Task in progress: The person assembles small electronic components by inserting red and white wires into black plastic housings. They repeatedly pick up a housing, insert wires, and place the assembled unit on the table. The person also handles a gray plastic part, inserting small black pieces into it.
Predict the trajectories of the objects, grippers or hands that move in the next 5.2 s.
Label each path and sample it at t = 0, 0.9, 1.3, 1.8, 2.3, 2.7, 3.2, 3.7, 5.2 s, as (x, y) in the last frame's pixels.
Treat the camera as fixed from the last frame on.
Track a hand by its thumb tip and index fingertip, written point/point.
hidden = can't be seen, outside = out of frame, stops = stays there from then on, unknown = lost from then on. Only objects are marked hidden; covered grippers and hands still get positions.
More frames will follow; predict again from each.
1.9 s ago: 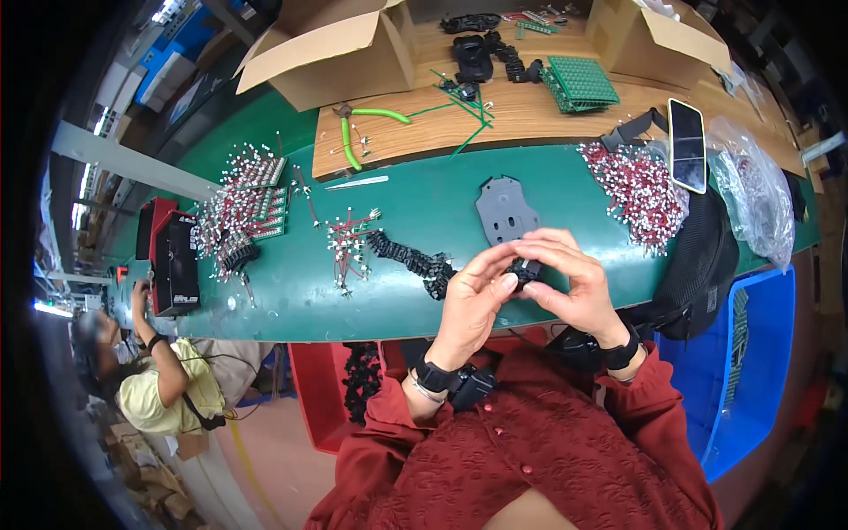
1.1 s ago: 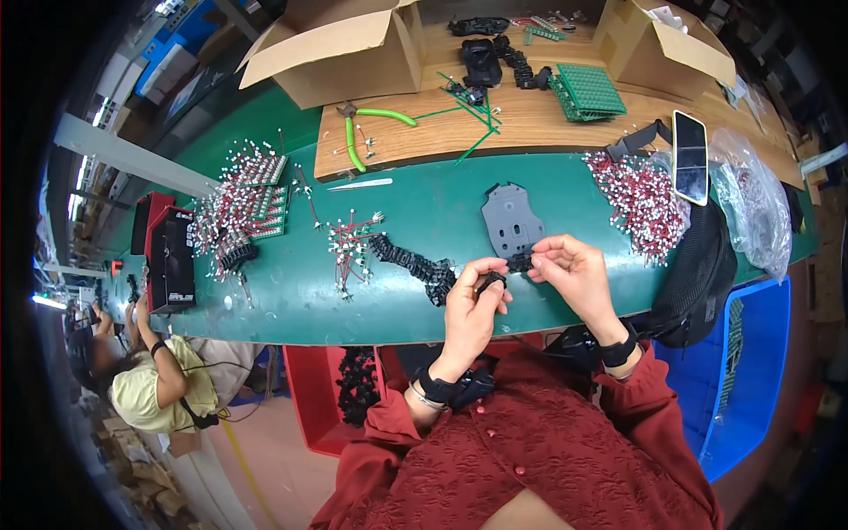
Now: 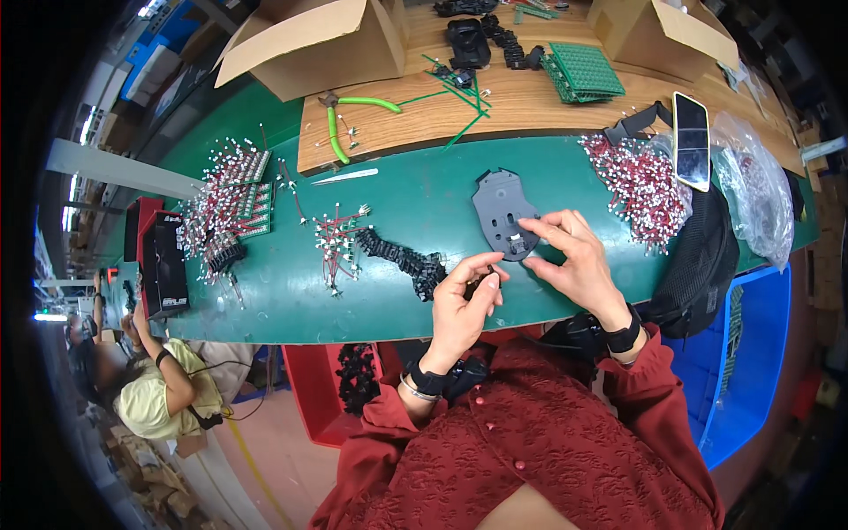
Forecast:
short stack of black plastic housings: hidden hidden hidden hidden hidden hidden (496, 297) (514, 287) (497, 283)
small black plastic piece: (515, 244) (541, 249) (562, 231) stops
small black plastic piece: (482, 273) (507, 272) (532, 284) (530, 282) (526, 250) (525, 251) (582, 248) stops
left hand: (493, 276)/(499, 256) (501, 278)/(510, 254) (513, 270)/(522, 271) (517, 273)/(521, 276) (513, 285)/(508, 261) (513, 277)/(500, 246) (497, 297)/(512, 253) (499, 298)/(518, 248) (505, 294)/(495, 265)
right hand: (534, 262)/(527, 228) (549, 261)/(555, 239) (537, 294)/(538, 263) (536, 296)/(538, 273) (536, 265)/(553, 257) (535, 261)/(532, 244) (575, 262)/(573, 234) (523, 304)/(519, 265) (527, 285)/(520, 257)

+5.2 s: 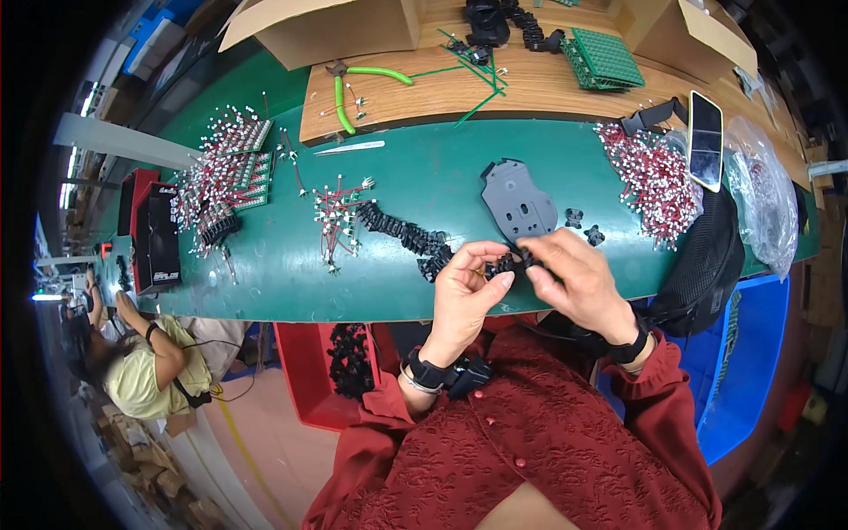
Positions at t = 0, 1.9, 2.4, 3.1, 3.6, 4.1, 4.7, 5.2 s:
small black plastic piece: (574, 217) (589, 236) (551, 193) (551, 193) (574, 195) stops
small black plastic piece: (594, 235) (599, 238) (557, 196) (556, 192) (574, 192) (574, 192) (574, 192) hidden
small black plastic piece: (525, 256) (523, 229) (523, 229) (564, 191) (582, 192) (582, 192) (582, 192) hidden
small black plastic piece: hidden hidden hidden hidden hidden hidden (538, 225) (570, 210)
left hand: (511, 278)/(502, 247) (508, 292)/(505, 261) (512, 293)/(510, 264) (510, 289)/(508, 259) (497, 279)/(498, 244) (515, 288)/(509, 247) (512, 282)/(504, 245) (509, 274)/(505, 241)
right hand: (535, 271)/(530, 241) (600, 250)/(620, 240) (572, 220)/(579, 185) (560, 211)/(567, 186) (577, 225)/(573, 190) (531, 291)/(519, 260) (547, 242)/(543, 214) (573, 227)/(582, 205)

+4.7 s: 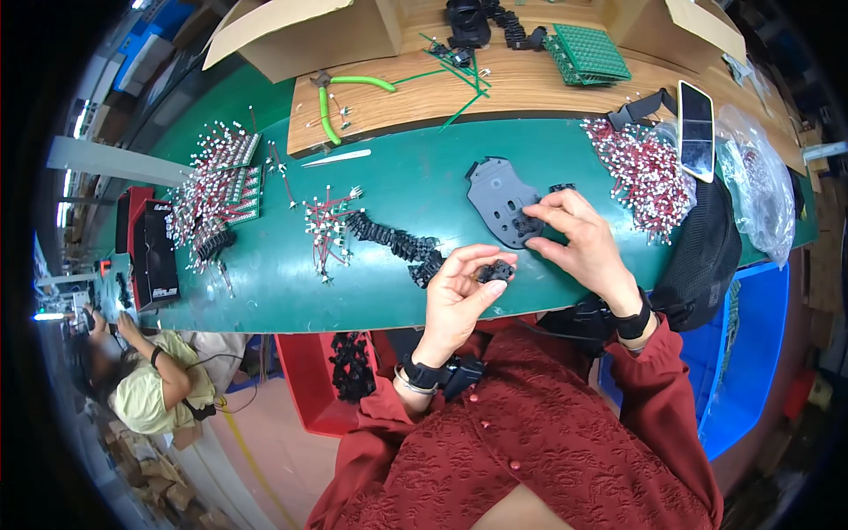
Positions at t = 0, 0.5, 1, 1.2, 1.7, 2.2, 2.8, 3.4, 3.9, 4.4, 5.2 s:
small black plastic piece: (527, 227) (560, 209) (561, 218) (561, 218) (561, 218) hidden hidden hidden hidden hidden hidden
small black plastic piece: hidden hidden hidden hidden hidden (519, 234) (567, 218) (567, 220) hidden hidden hidden
small black plastic piece: hidden hidden hidden hidden hidden hidden hidden (527, 276) (519, 239) (557, 243) (571, 224)
left hand: (503, 285)/(493, 249) (500, 278)/(495, 244) (507, 286)/(503, 246) (511, 286)/(503, 245) (513, 289)/(508, 246) (509, 284)/(501, 245) (503, 283)/(500, 249) (510, 287)/(506, 249) (501, 279)/(493, 242) (485, 268)/(493, 244) (496, 285)/(505, 248)
right hand: (538, 243)/(532, 215) (563, 227)/(572, 204) (522, 296)/(508, 268) (536, 287)/(521, 266) (533, 288)/(522, 266) (537, 248)/(526, 218) (570, 233)/(576, 215) (537, 288)/(532, 271) (540, 250)/(533, 228) (563, 250)/(569, 237) (508, 287)/(519, 268)

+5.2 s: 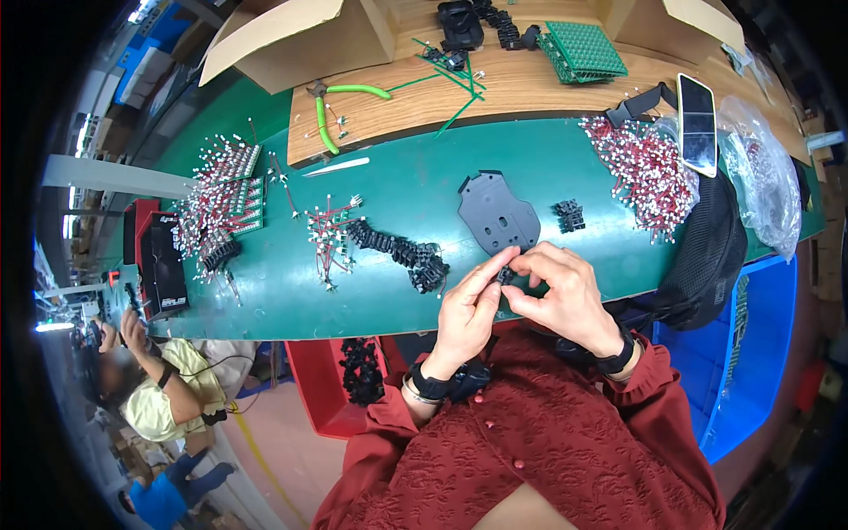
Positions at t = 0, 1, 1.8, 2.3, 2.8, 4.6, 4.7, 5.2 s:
long row of black plastic housings: (399, 248) (399, 248) (399, 248) (399, 248) (399, 248) (417, 221) (422, 219) (424, 226)
small black plastic piece: hidden (517, 239) (571, 238) (568, 244) hidden hidden hidden hidden
small black plastic piece: hidden (501, 274) (524, 262) (515, 241) (504, 246) hidden hidden hidden
left hand: (498, 288)/(507, 251) (482, 272)/(496, 262) (516, 275)/(510, 248) (517, 261)/(511, 241) (501, 273)/(493, 226) (455, 281)/(432, 272) (453, 282)/(433, 271) (456, 295)/(435, 283)
right hand: (511, 290)/(520, 270) (537, 251)/(530, 227) (569, 251)/(579, 231) (567, 260)/(577, 251) (519, 258)/(514, 235) (427, 231)/(437, 207) (430, 233)/(444, 213) (433, 236)/(440, 210)

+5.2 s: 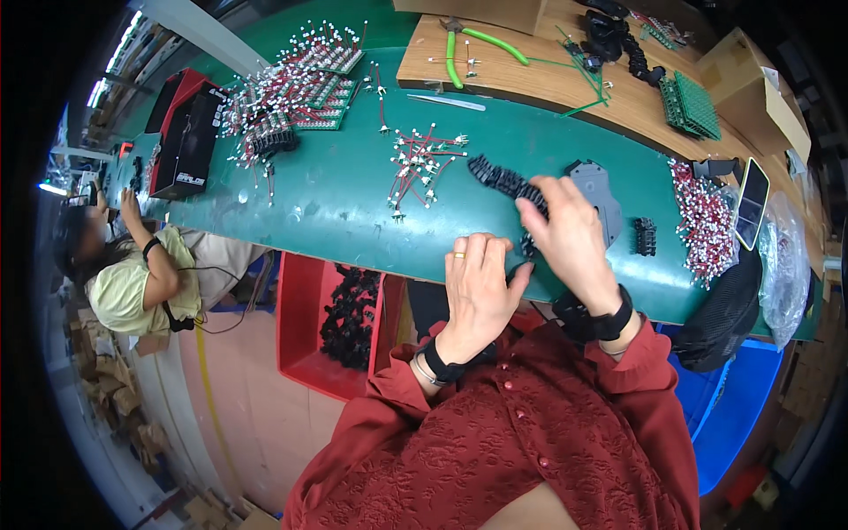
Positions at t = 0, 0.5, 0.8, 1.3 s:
left hand: (518, 268)/(509, 249) (436, 243)/(436, 239) (461, 212)/(482, 176) (486, 200)/(504, 175)
right hand: (525, 203)/(538, 183) (504, 214)/(532, 184) (497, 237)/(534, 180) (511, 207)/(523, 191)

